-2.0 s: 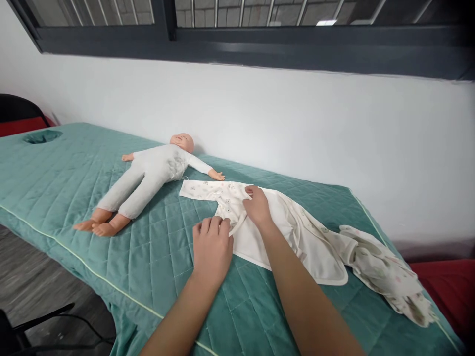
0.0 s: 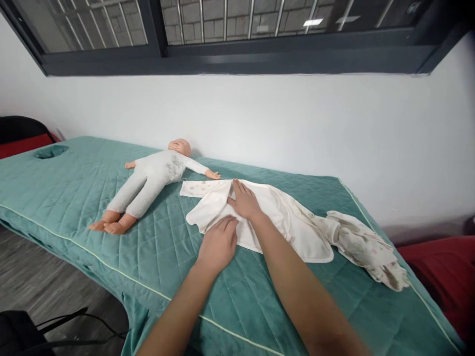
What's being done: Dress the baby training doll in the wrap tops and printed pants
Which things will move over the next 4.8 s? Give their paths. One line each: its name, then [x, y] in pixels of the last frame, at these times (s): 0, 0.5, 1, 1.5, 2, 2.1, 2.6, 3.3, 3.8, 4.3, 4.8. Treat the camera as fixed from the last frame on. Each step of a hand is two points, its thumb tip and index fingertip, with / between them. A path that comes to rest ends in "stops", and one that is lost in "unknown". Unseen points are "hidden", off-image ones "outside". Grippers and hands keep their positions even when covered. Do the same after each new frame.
white printed wrap top: [269, 214] [259, 219] [259, 220] [260, 219] [260, 221] [260, 220] [247, 218] stops
left hand: [232, 231]/[240, 222] [234, 229]/[237, 218] [233, 228]/[236, 223] [235, 227]/[235, 232] [235, 227]/[234, 229] [235, 227]/[236, 221] [235, 193]/[234, 186] [232, 190]/[231, 184] [236, 191]/[231, 183] [234, 190]/[231, 189] [243, 197]/[240, 191]
right hand: [228, 198]/[232, 180] [304, 201]/[304, 200] [328, 214]/[328, 214] [285, 211]/[287, 205] [306, 204]/[302, 196] [297, 205]/[291, 197] [256, 202]/[264, 193] [271, 199]/[280, 188] [261, 198]/[278, 185] [263, 198]/[275, 189] [256, 201]/[259, 194]

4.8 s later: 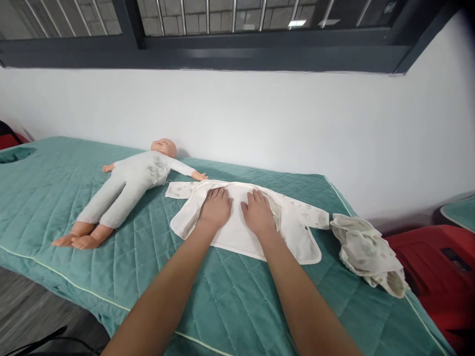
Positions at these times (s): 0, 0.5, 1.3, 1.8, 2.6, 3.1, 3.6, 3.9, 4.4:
baby training doll: [135, 172] [135, 172] [135, 172] [134, 169] [142, 148] [248, 204] [235, 210] stops
white printed wrap top: [236, 220] [236, 222] [213, 216] stops
left hand: [231, 198]/[228, 192] [233, 201]/[229, 191] [187, 223]/[192, 201] [110, 174]/[112, 176] [120, 147]/[141, 157] [235, 201]/[240, 198] [219, 192]/[223, 196] [208, 194]/[208, 191] [199, 185]/[201, 188]
right hand: [245, 202]/[248, 194] [237, 203]/[244, 193] [213, 220]/[226, 198] [167, 150]/[186, 145] [166, 113]/[188, 110] [261, 162]/[267, 163] [258, 162]/[268, 159] [216, 182]/[220, 172] [212, 184]/[217, 177]

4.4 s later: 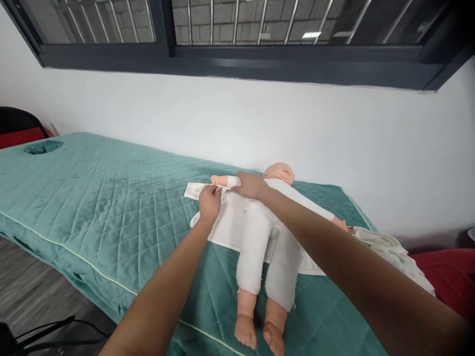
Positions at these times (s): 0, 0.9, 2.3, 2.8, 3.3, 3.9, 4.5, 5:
baby training doll: [263, 220] [286, 205] [276, 211] [268, 208] [262, 208] [257, 206] [260, 209] [260, 212]
white printed wrap top: [229, 222] [232, 224] [229, 222] [227, 224] [219, 217] [219, 222] [242, 194] [241, 205]
left hand: [219, 188]/[220, 191] [214, 191]/[220, 187] [231, 189]/[224, 186] [243, 179]/[240, 184] [236, 183]/[229, 189] [250, 172]/[248, 180] [253, 223]/[261, 211] [240, 237]/[243, 236]
right hand: [232, 188]/[236, 182] [227, 193]/[236, 191] [300, 200]/[302, 200] [292, 199]/[293, 196] [287, 201]/[288, 196] [281, 201]/[282, 194] [277, 204]/[278, 195] [280, 202]/[278, 201]

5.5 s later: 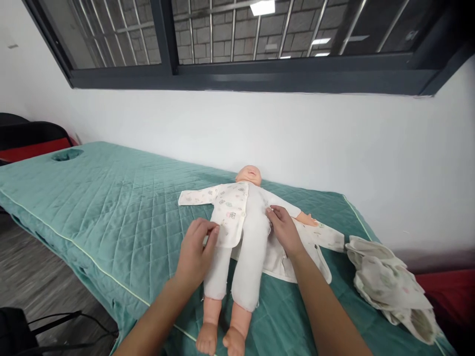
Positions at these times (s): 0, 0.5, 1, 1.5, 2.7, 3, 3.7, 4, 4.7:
baby training doll: [251, 217] [251, 217] [248, 206] [243, 210] [242, 210] [242, 210] [244, 212] [241, 205] [237, 231]
white printed wrap top: [230, 211] [231, 211] [231, 204] [295, 259] [320, 237] [328, 229] [301, 230] [291, 231] [263, 205]
left hand: [217, 230]/[221, 234] [222, 228]/[223, 237] [289, 211]/[289, 209] [302, 216]/[302, 212] [295, 223]/[295, 221] [299, 221]/[294, 219] [289, 220]/[288, 213] [277, 211]/[279, 202] [265, 206]/[259, 198]
right hand: [268, 209]/[268, 206] [267, 209]/[267, 206] [310, 217]/[307, 222] [298, 228]/[299, 233] unknown

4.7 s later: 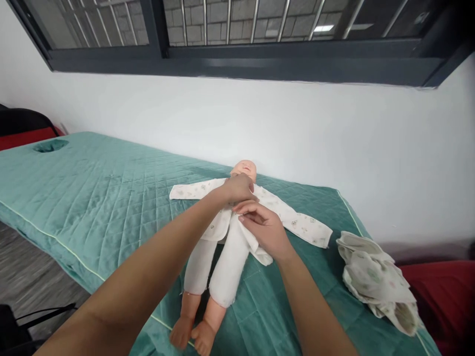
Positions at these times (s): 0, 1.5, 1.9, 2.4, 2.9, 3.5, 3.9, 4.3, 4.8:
baby training doll: [232, 227] [232, 227] [232, 227] [232, 227] [232, 227] [239, 215] [243, 210] [240, 206] [240, 206]
white printed wrap top: [256, 201] [229, 209] [232, 209] [232, 212] [232, 212] [243, 200] [248, 197] stops
left hand: [258, 202]/[253, 193] [198, 235]/[204, 220] [200, 238]/[204, 228] [186, 236]/[186, 237] [185, 230]/[190, 223] [225, 184]/[235, 186] unknown
right hand: [242, 216]/[239, 215] [238, 240]/[243, 214] [257, 251]/[262, 248] [262, 265]/[265, 267] [274, 268]/[279, 254] [275, 198]/[265, 192] [283, 196]/[273, 194] [290, 197]/[287, 198] [311, 200]/[308, 195]

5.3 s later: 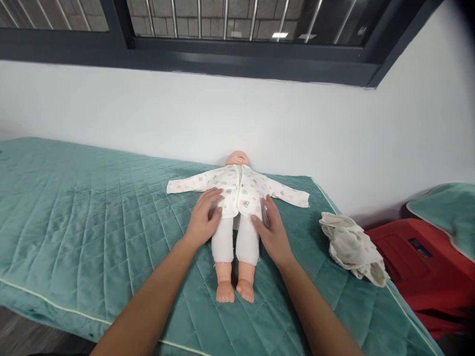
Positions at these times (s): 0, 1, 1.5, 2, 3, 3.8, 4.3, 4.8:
white printed wrap top: [239, 190] [263, 196] [269, 205] [267, 204] [276, 207] stops
cream printed baby pants: [353, 247] [353, 247] [353, 247] [353, 247] hidden [223, 289] hidden hidden
left hand: [219, 209]/[226, 198] [181, 190]/[182, 196] [178, 196]/[171, 193] unknown
right hand: [255, 217]/[263, 198] [280, 208]/[280, 212] [304, 226]/[307, 229] [281, 217]/[288, 209] unknown

